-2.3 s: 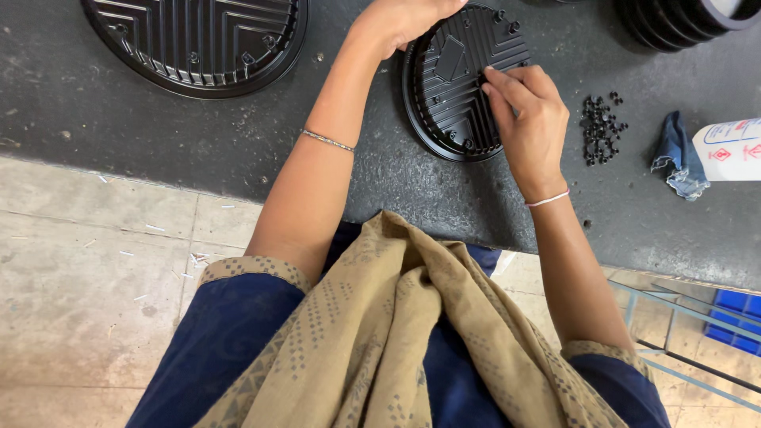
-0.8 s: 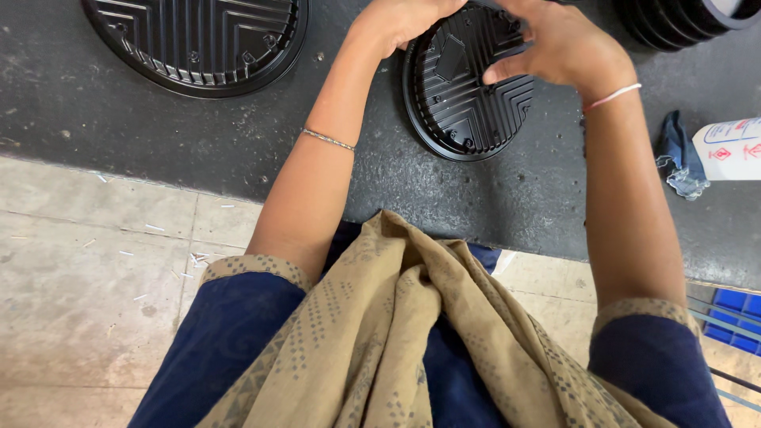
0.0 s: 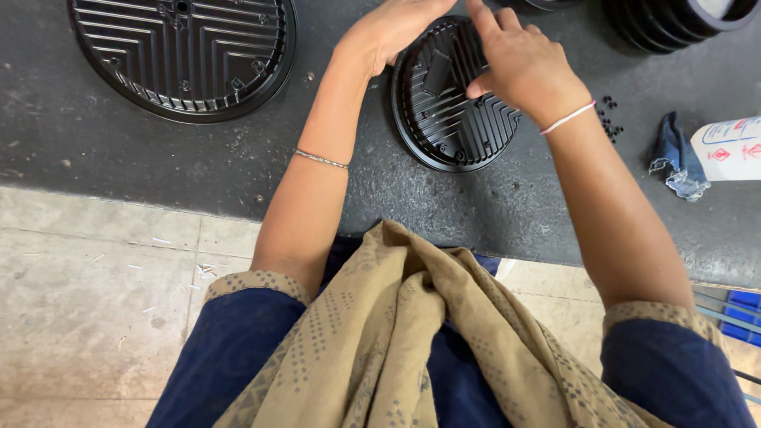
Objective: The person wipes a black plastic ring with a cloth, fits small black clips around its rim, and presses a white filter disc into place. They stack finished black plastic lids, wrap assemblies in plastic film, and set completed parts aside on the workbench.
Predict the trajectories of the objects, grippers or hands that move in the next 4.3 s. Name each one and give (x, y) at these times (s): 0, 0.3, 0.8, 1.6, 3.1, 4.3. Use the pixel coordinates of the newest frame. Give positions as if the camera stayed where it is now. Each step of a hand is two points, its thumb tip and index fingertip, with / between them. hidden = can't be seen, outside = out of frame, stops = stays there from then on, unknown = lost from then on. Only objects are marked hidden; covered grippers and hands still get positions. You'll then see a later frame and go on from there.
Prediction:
round black ribbed housing with white disc: (457, 94) (456, 94) (505, 79) outside outside hidden
round black ribbed housing with white disc: (552, 4) (552, 4) (552, 4) (552, 4) outside (609, 120)
left hand: outside (453, 34)/(442, 30) (473, 22)/outside outside outside outside
right hand: (477, 96)/outside (474, 93)/(499, 1) (573, 117)/(572, 93) outside outside (550, 135)/(547, 122)

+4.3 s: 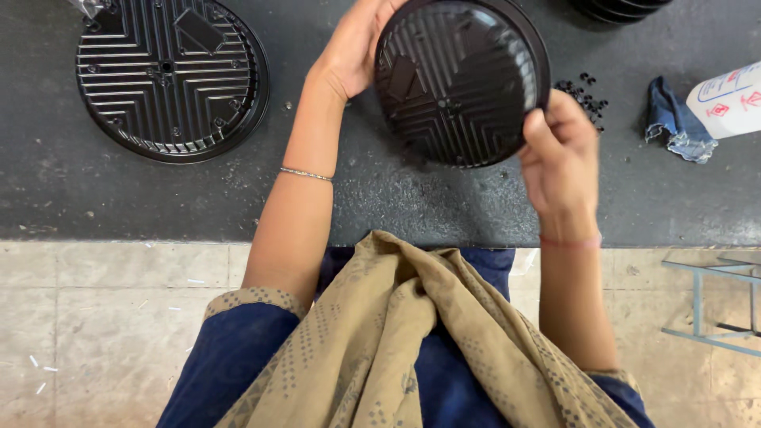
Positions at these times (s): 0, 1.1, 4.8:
round black ribbed housing with white disc: (461, 81) (425, 128) (453, 85)
left hand: outside (393, 65)/(386, 63) (363, 29)/(355, 34)
right hand: (522, 121)/(518, 109) (409, 208)/(412, 180) (455, 142)/(448, 124)

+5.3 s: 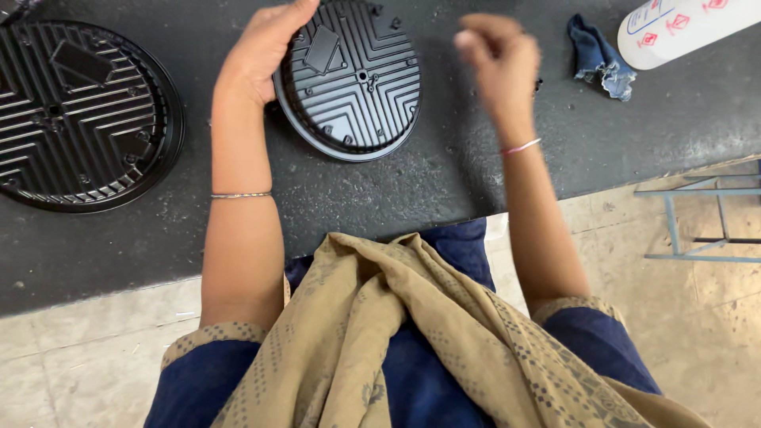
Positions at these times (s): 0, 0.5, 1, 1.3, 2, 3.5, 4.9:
round black ribbed housing with white disc: (350, 78) (356, 76) (361, 74) stops
small black plug: hidden hidden hidden (525, 32) (419, 58) (370, 64) hidden
left hand: outside/(330, 9) outside/(329, 21) outside/(336, 17) outside/(331, 11) (315, 8)/(330, 31) outside/(337, 11) outside
right hand: (464, 39)/(467, 25) (531, 39)/(533, 30) (533, 40)/(537, 34) (537, 42)/(538, 35) (424, 66)/(426, 51) (377, 69)/(374, 53) unknown

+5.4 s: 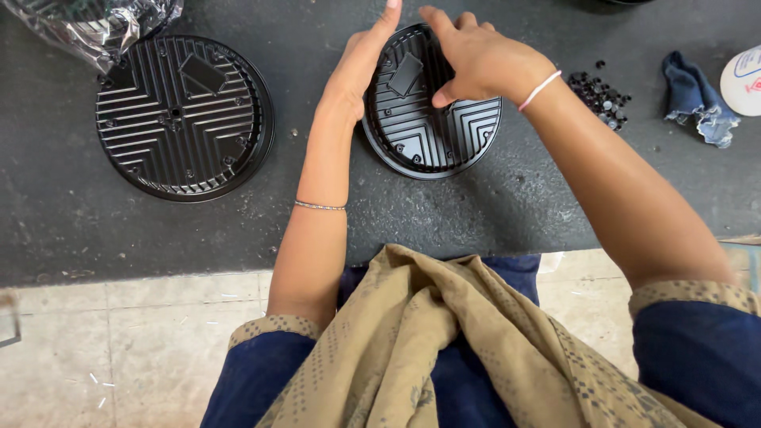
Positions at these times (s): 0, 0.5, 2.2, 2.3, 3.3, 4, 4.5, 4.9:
round black ribbed housing with white disc: (432, 102) (434, 97) outside hidden hidden hidden hidden hidden
round black ribbed housing with white disc: (181, 115) (181, 115) (181, 115) (181, 115) (181, 115) (271, 111) (430, 122) (523, 58)
left hand: (389, 4)/(406, 43) (420, 39)/(417, 39) outside/(408, 1) outside/(406, 7) (164, 88)/(113, 77) (221, 123)/(183, 104) (294, 108)/(281, 81) (246, 126)/(234, 109)
right hand: (440, 109)/(428, 10) (453, 80)/(463, 8) outside outside (493, 92)/(487, 89) (480, 94)/(476, 89) (492, 86)/(476, 78) (567, 67)/(554, 52)

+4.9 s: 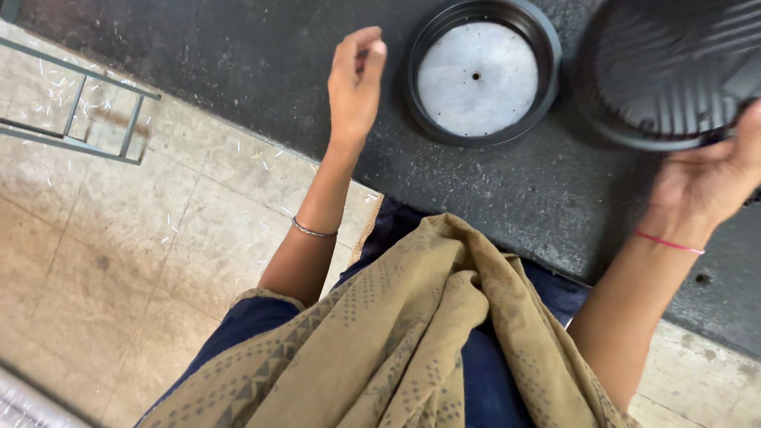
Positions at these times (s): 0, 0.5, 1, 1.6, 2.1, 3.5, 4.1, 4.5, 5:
round black ribbed housing with white disc: (678, 65) (624, 49) (613, 24) stops
round black housing with white disc: (482, 74) (422, 62) (394, 45) (394, 45) (394, 45) (394, 45) (478, 138) (525, 134) (525, 135)
blue denim cloth: outside outside outside outside outside outside outside outside (676, 187)
left hand: (378, 47)/(376, 31) (355, 40)/(344, 12) (274, 34)/(256, 15) (281, 37)/(276, 25) (288, 40)/(283, 27) (408, 62)/(395, 36) (454, 227)/(489, 207) (447, 180)/(481, 189) (542, 162)/(563, 120)
right hand: (727, 106)/(721, 87) (598, 112)/(600, 104) (628, 98)/(630, 93) outside (735, 114)/(742, 108) (635, 104)/(632, 92) outside outside (690, 194)/(693, 170)

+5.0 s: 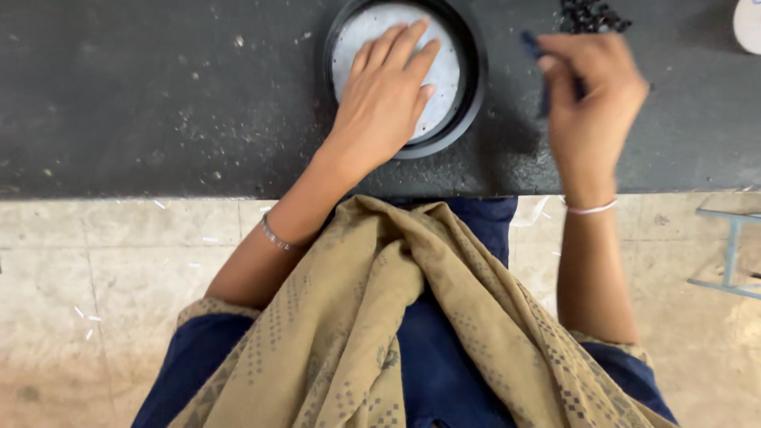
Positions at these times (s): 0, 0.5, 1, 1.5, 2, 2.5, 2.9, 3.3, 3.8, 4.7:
round black housing with white disc: (405, 74) (407, 86) (404, 89) (404, 84) (404, 82) (398, 63) (396, 62) (395, 49) (393, 68) (393, 68)
blue denim cloth: (547, 74) (451, 126) (447, 131) (429, 146) (410, 162) (470, 26) outside (326, 104) (477, 113) (674, 28)
left hand: (431, 94)/(433, 45) (444, 99)/(444, 38) (447, 101)/(445, 39) (448, 99)/(443, 39) (444, 98)/(444, 40) (465, 132)/(450, 87) (462, 136)/(450, 89) (459, 152)/(454, 138) (400, 190)/(376, 187) (283, 64)/(270, 46)
right hand: (559, 75)/(554, 54) (471, 136)/(459, 129) (479, 146)/(462, 139) (511, 37)/(500, 41) (444, 172)/(427, 164) (493, 24)/(489, 14) outside (349, 76)/(330, 84) (435, 160)/(411, 156) (697, 53)/(681, 46)

